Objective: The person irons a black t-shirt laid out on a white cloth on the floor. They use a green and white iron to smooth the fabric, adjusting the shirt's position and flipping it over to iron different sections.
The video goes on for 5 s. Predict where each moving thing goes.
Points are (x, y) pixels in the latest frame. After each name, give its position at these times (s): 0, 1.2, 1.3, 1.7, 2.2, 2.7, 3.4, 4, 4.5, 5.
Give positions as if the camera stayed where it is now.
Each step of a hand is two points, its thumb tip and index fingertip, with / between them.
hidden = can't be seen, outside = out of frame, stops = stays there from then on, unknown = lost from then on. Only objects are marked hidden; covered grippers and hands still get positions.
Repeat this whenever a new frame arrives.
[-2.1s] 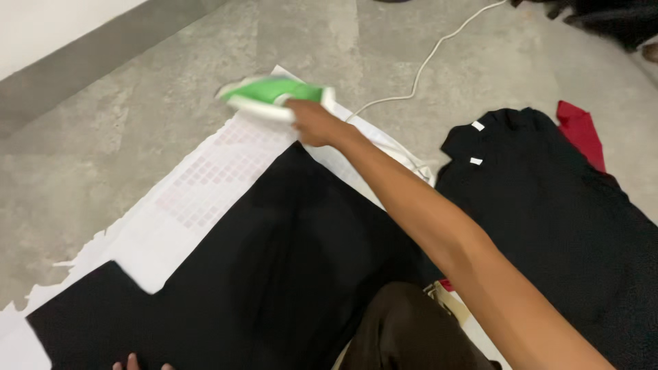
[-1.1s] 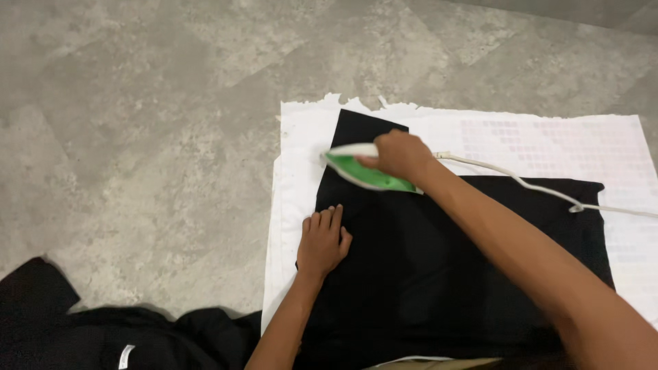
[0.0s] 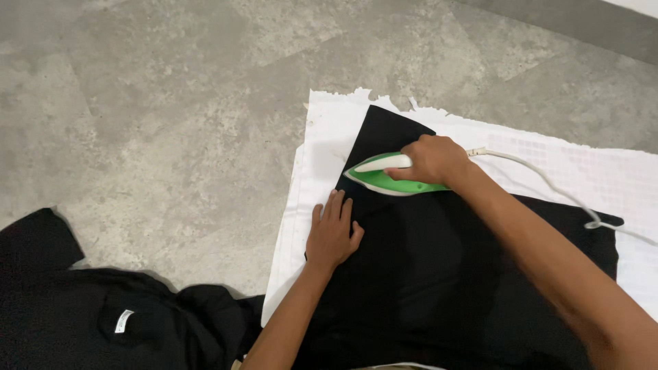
green and white iron: (399, 174) (410, 118) (408, 133) (402, 194) (419, 144) (385, 230) (372, 226) (499, 220) (551, 234) (425, 230)
left hand: (356, 221)/(350, 200) (354, 222)/(347, 193) (352, 220)/(346, 194) (352, 219)/(339, 184) (354, 216)/(335, 180) (333, 252)/(336, 185) (326, 257)/(332, 175) (344, 200)/(345, 172) (355, 197)/(349, 173) (352, 198)/(351, 172)
right hand: (386, 172)/(407, 163) (400, 97)/(431, 111) (396, 118)/(428, 123) (385, 183)/(416, 185) (407, 128)/(435, 131) (372, 232)/(400, 223) (360, 230)/(387, 219) (493, 209)/(506, 214) (547, 225)/(567, 237) (399, 230)/(416, 224)

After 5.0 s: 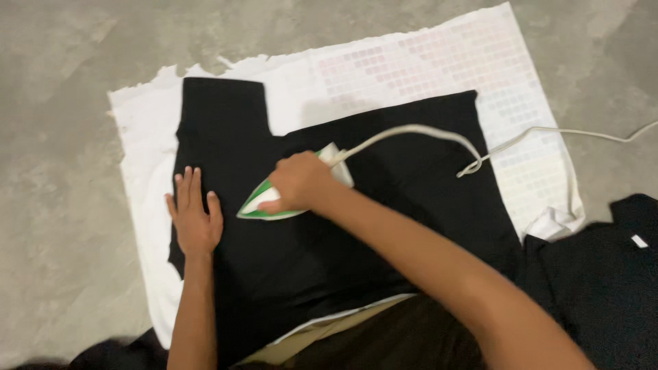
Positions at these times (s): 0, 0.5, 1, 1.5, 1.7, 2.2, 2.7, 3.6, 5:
green and white iron: (291, 192) (442, 154) (319, 188) (371, 141) (298, 165) (471, 135) (335, 181) (449, 100) (438, 124)
left hand: (210, 195)/(197, 169) (203, 197)/(195, 174) (202, 198)/(193, 171) (203, 200)/(192, 174) (203, 200)/(190, 174) (203, 199)/(188, 174) (203, 196)/(188, 173) (481, 212)/(489, 181) (483, 213)/(500, 205)
right hand: (259, 207)/(284, 190) (429, 155)/(462, 149) (287, 204)/(310, 190) (352, 145)/(383, 132) (266, 173)/(296, 161) (456, 132)/(485, 127) (306, 191)/(338, 180) (429, 93)/(468, 97) (424, 121)/(451, 119)

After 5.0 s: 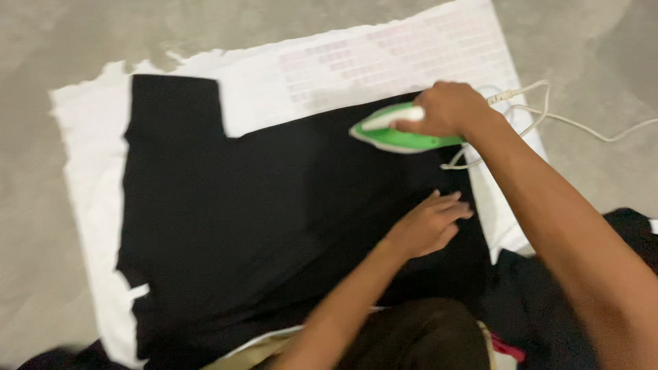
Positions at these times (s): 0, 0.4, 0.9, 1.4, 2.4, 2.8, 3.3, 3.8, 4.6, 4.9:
green and white iron: (407, 127) (287, 186) (191, 220) (296, 202) (418, 179) (238, 212) (196, 210) (419, 151) (338, 196) (400, 180)
left hand: (454, 223)/(472, 215) (193, 254)/(160, 198) (179, 272)/(129, 197) (175, 275)/(124, 199) (179, 273)/(127, 198) (182, 273)/(128, 201) (181, 273)/(123, 198) stops
right hand: (390, 126)/(422, 121) (259, 197)/(301, 179) (156, 238)/(194, 206) (276, 213)/(309, 195) (410, 187)/(437, 168) (211, 226)/(248, 201) (160, 221)/(204, 198) (397, 135)/(445, 151) (321, 205)/(359, 191) (387, 183)/(433, 186)

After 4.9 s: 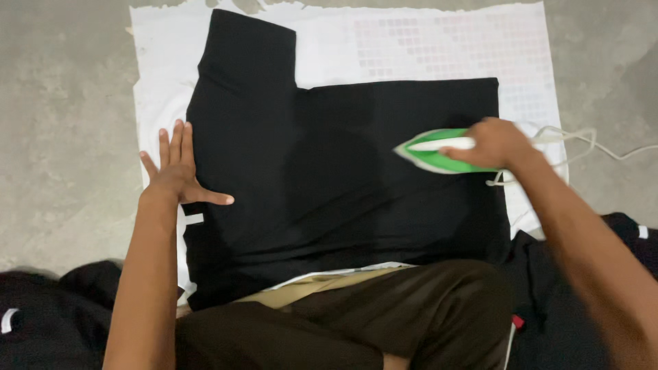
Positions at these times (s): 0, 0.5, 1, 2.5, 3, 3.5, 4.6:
green and white iron: (449, 150) (372, 139) (348, 136) hidden (559, 162) (569, 163) (562, 172)
black t-shirt: (342, 177) (342, 177) (342, 177) (351, 180) (352, 180) (345, 170) (331, 151)
left hand: (231, 207)/(184, 126) (231, 205)/(184, 125) (231, 203)/(185, 125) (192, 164)/(181, 165) (182, 133)/(167, 143) (189, 96)/(166, 77) (480, 67)/(481, 57)
right hand: (439, 150)/(476, 161) (353, 140)/(388, 133) (330, 143)/(362, 132) unknown

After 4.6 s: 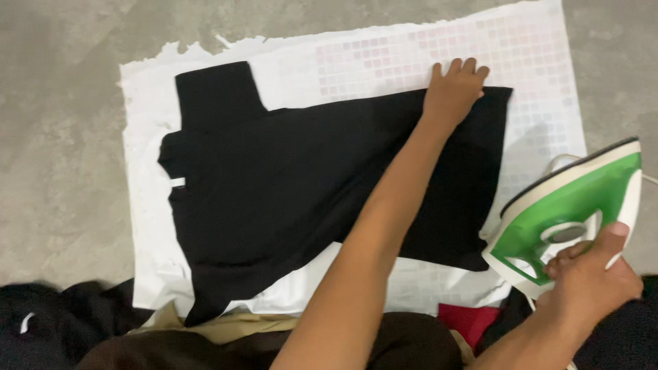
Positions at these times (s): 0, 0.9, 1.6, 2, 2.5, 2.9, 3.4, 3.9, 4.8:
green and white iron: (568, 226) (553, 205) (525, 197) (520, 199) (441, 195) (393, 213) (380, 213) (370, 225) (227, 217)
black t-shirt: (324, 177) (324, 166) (311, 167) (330, 161) (323, 172) (319, 169) (313, 161) stops
left hand: (480, 84)/(479, 73) (167, 92)/(169, 104) (477, 81)/(468, 75) (396, 117)/(394, 97) (206, 196)/(180, 185) (197, 178)/(195, 191) (221, 174)/(216, 160) (258, 243)/(242, 219) (244, 277)/(237, 241)
right hand: (621, 223)/(582, 257) (606, 205)/(574, 234) (568, 195)/(532, 235) (567, 189)/(539, 232) (458, 181)/(469, 214) (411, 204)/(418, 242) (394, 207)/(410, 243) (379, 211)/(403, 246) (207, 206)/(248, 207)

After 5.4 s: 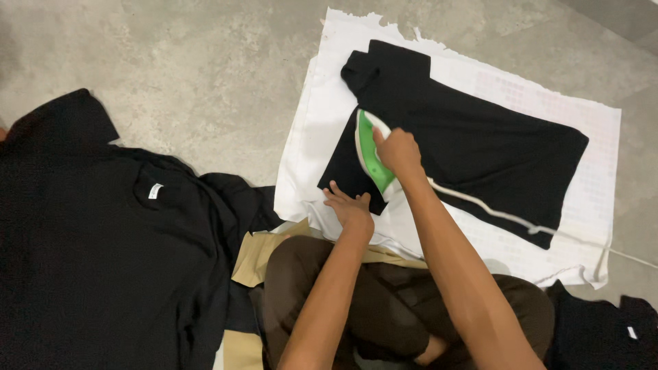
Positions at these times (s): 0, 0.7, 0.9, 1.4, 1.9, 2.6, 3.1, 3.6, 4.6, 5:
green and white iron: (377, 153) (366, 160) (365, 171) (359, 189) (380, 200) (371, 154) (366, 152) (368, 157) (621, 225) (615, 222)
black t-shirt: (461, 144) (461, 144) (462, 144) (460, 149) (460, 149) (460, 149) (460, 149) (460, 149) (457, 157) (463, 157)
left hand: (358, 231)/(358, 197) (348, 201)/(348, 197) (316, 156)/(318, 154) (317, 159)/(338, 151) (322, 164)/(334, 156) (327, 201)/(337, 194) (327, 203)/(336, 194) (326, 204)/(333, 196) (401, 219)/(395, 223) (536, 248)/(534, 249)
right hand: (374, 133)/(392, 146) (358, 141)/(382, 150) (354, 158)/(378, 164) (345, 190)/(367, 187) (367, 192)/(390, 196) (364, 130)/(384, 145) (362, 127)/(379, 142) (363, 132)/(376, 146) (638, 209)/(634, 245) (630, 211)/(631, 246)

